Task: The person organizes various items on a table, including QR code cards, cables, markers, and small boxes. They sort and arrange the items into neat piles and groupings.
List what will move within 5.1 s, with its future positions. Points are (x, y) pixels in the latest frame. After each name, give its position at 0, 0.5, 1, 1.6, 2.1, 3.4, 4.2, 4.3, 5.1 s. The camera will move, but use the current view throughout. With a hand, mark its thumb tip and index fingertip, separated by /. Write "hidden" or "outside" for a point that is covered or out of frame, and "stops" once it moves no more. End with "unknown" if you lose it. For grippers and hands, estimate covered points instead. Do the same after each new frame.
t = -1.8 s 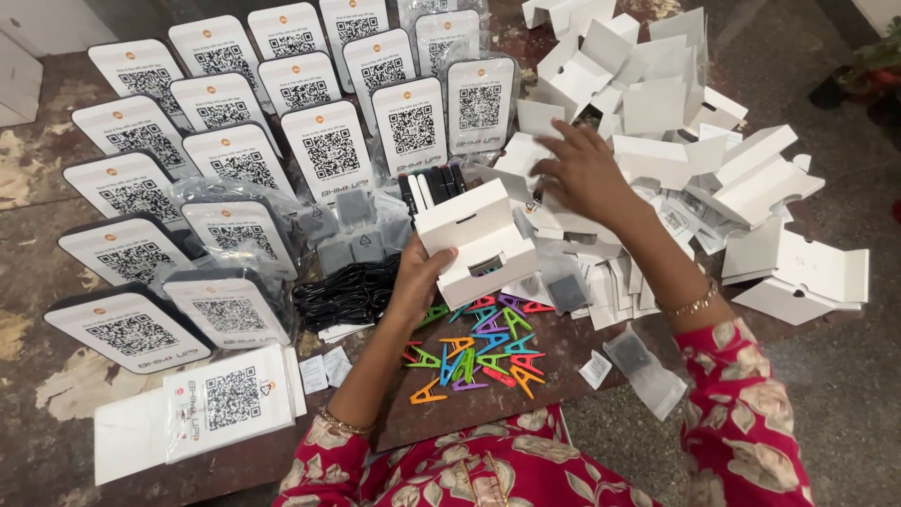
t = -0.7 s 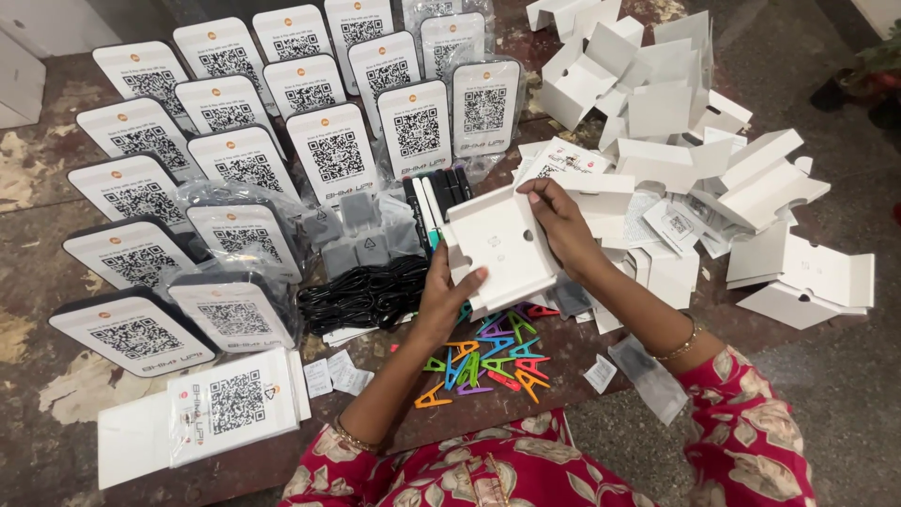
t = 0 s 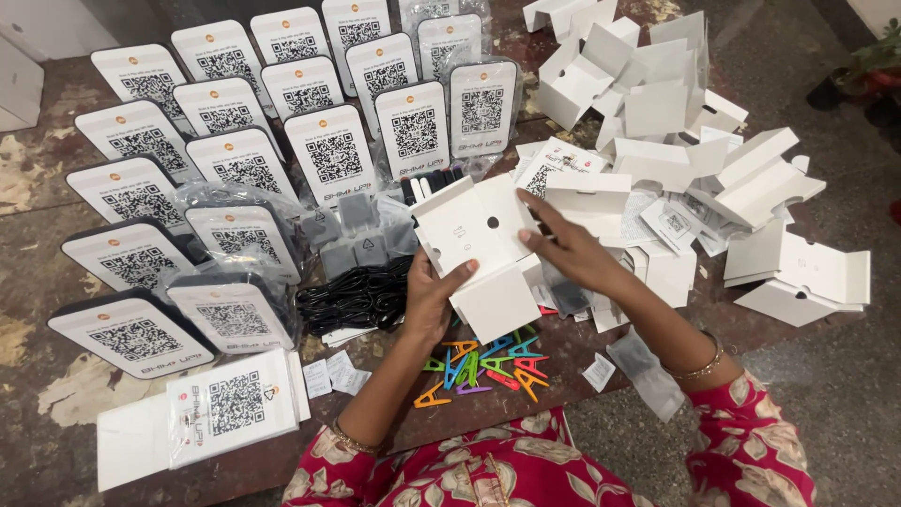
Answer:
stack of white cardboard inserts: (479, 256) (481, 249) (486, 252) (501, 273) (488, 260) (439, 248) (429, 245) (429, 244) (439, 245)
folded white cardboard insert: (591, 206) (578, 203) (618, 157) (501, 264) (488, 255) hidden hidden hidden hidden
QR code card in plastic sleeve: (552, 172) (552, 172) (552, 172) (552, 172) (552, 172) (543, 180) (577, 272) stops
left hand: (473, 264)/(454, 239) (454, 264)/(454, 237) (470, 270)/(464, 244) (440, 261)/(473, 250) (482, 280)/(473, 253) (432, 262)/(424, 239) (423, 260)/(419, 235) (423, 260)/(416, 236) (432, 258)/(422, 234)
right hand: (527, 233)/(523, 197) (580, 202)/(593, 155) (648, 153)/(660, 129) (509, 259)/(512, 187) (544, 233)/(557, 172) (561, 161)/(569, 130) (526, 175)/(534, 154) (530, 187)/(538, 167) (551, 195)/(552, 182)

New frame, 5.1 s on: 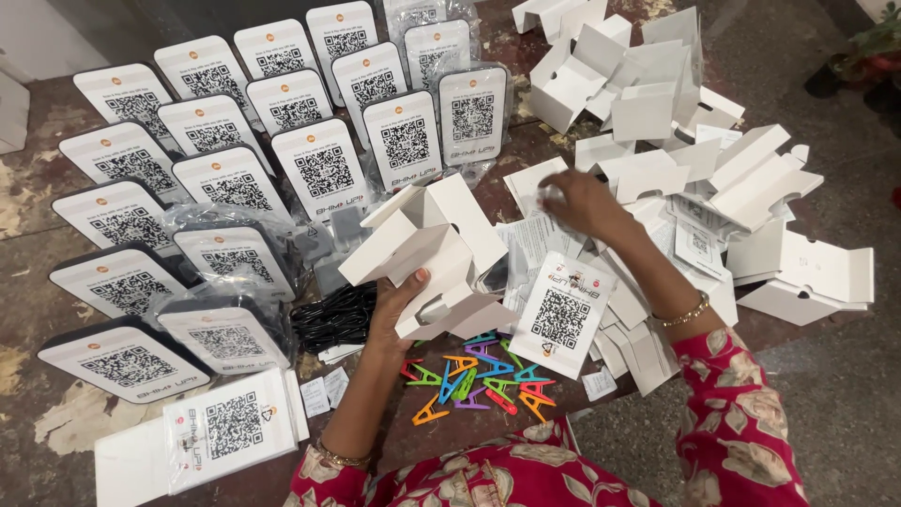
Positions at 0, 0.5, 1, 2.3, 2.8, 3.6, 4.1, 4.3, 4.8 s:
stack of white cardboard inserts: (431, 258) (434, 259) (460, 267) (472, 278) (491, 250) (555, 78) (565, 82) (566, 88) (547, 115)
white cardboard tray with holes: (567, 87) (570, 80) (609, 122) (463, 278) (486, 251) (552, 69) (561, 72) (563, 81) (541, 109)
left hand: (424, 272)/(414, 247) (427, 273)/(420, 247) (454, 279)/(443, 257) (447, 281)/(463, 265) (432, 259)/(464, 247) (522, 85)/(535, 93) (527, 94)/(541, 100) (528, 103)/(542, 107) (503, 130)/(515, 133)
right hand: (543, 202)/(544, 188) (557, 110)/(562, 87) (659, 60)/(630, 53) (518, 230)/(514, 170) (531, 260)/(541, 193) (649, 77)/(646, 51) (551, 151)/(548, 118) (576, 117)/(549, 113) (577, 121)/(552, 122)

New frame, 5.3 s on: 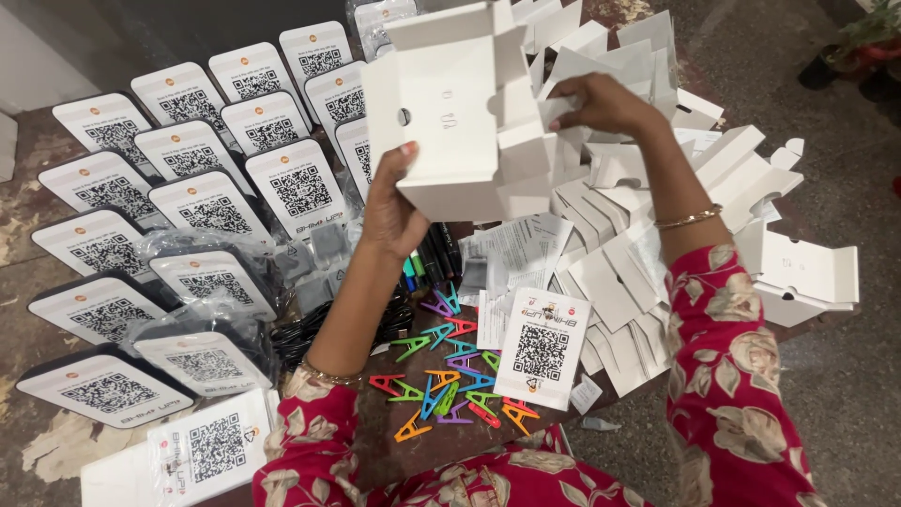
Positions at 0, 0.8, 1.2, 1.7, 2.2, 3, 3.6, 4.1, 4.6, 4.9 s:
stack of white cardboard inserts: (453, 120) (398, 149) (378, 168) (364, 195) (377, 219) (413, 243) (409, 239) (403, 239) (407, 240) (410, 243)
white cardboard tray with holes: (442, 115) (382, 150) (352, 173) (335, 201) (348, 224) (387, 245) (384, 242) (378, 239) (381, 243) (385, 246)
long flattened white cardboard box: (605, 85) (584, 75) (588, 205) (532, 280) stops
bunch of unfolded white cardboard boxes: (597, 93) (597, 93) (597, 93) (597, 93) (597, 93) (597, 93) (577, 89) (585, 55) (736, 171) (703, 203)
left hand: (411, 150)/(435, 139) (357, 190)/(381, 167) (327, 217)/(351, 186) (312, 244)/(337, 210) (324, 263)/(346, 233) (356, 277)/(387, 258) (358, 274)/(383, 254) (352, 272)/(377, 251) (354, 278)/(379, 256) (359, 278)/(383, 255)
right hand: (555, 127)/(552, 101) (674, 1)/(687, 7) (628, 68)/(623, 67) (521, 193)/(518, 159) (578, 118)/(593, 60) (537, 67)/(557, 24) (579, 67)/(582, 59) (591, 50)/(611, 29) (741, 144)/(774, 126) (706, 187)/(716, 142)

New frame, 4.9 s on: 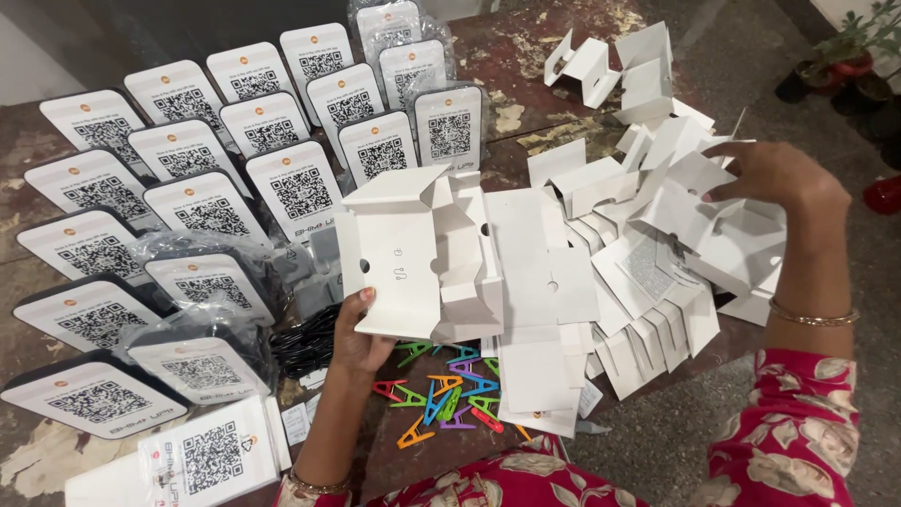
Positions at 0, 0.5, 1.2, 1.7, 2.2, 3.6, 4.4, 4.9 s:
stack of white cardboard inserts: (418, 256) (414, 253) (421, 258) (419, 258) (429, 262) (541, 89) (524, 62) (516, 72)
white cardboard tray with holes: (393, 259) (389, 255) (397, 259) (395, 261) (400, 263) (542, 83) (524, 57) (516, 69)
bunch of unfolded white cardboard boxes: (711, 218) (733, 220) stops
zigzag folded white cardboard: (583, 69) (583, 69) (598, 75) (605, 29) (760, 134) (751, 176) stops
left hand: (368, 293)/(390, 268) (364, 289)/(389, 267) (370, 290)/(395, 270) (369, 291)/(392, 269) (376, 295)/(398, 269) (535, 90)/(523, 100) (518, 97)/(482, 93) (530, 124)/(497, 117)
right hand: (706, 199)/(715, 154) (628, 71)/(681, 13) (623, 74)/(651, 67) (665, 15)/(667, 12) (823, 131)/(842, 133) (588, 84)/(596, 49) (561, 60)/(562, 47) (551, 53)/(556, 68)

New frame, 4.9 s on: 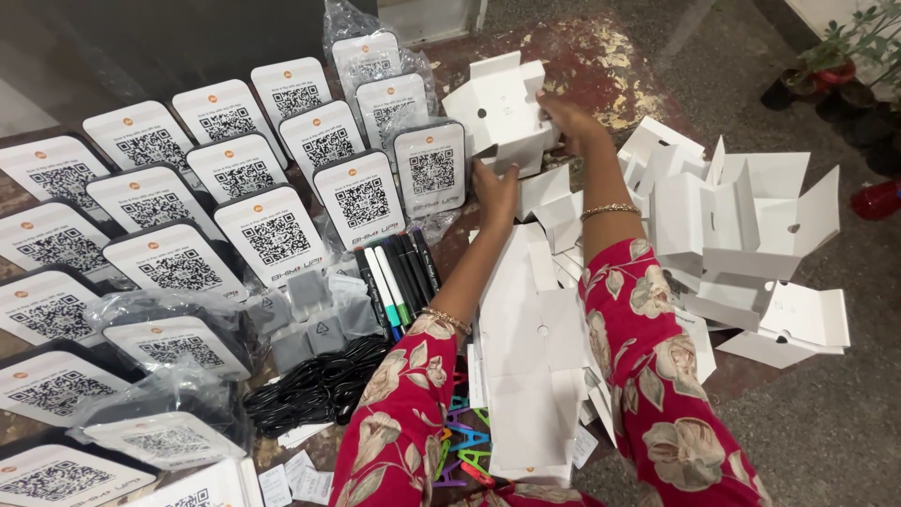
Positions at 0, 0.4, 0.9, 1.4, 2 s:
right hand: (534, 94)/(541, 106) (522, 107)/(531, 111) (515, 111)/(515, 105) (547, 108)/(546, 98) (519, 118)/(536, 114)

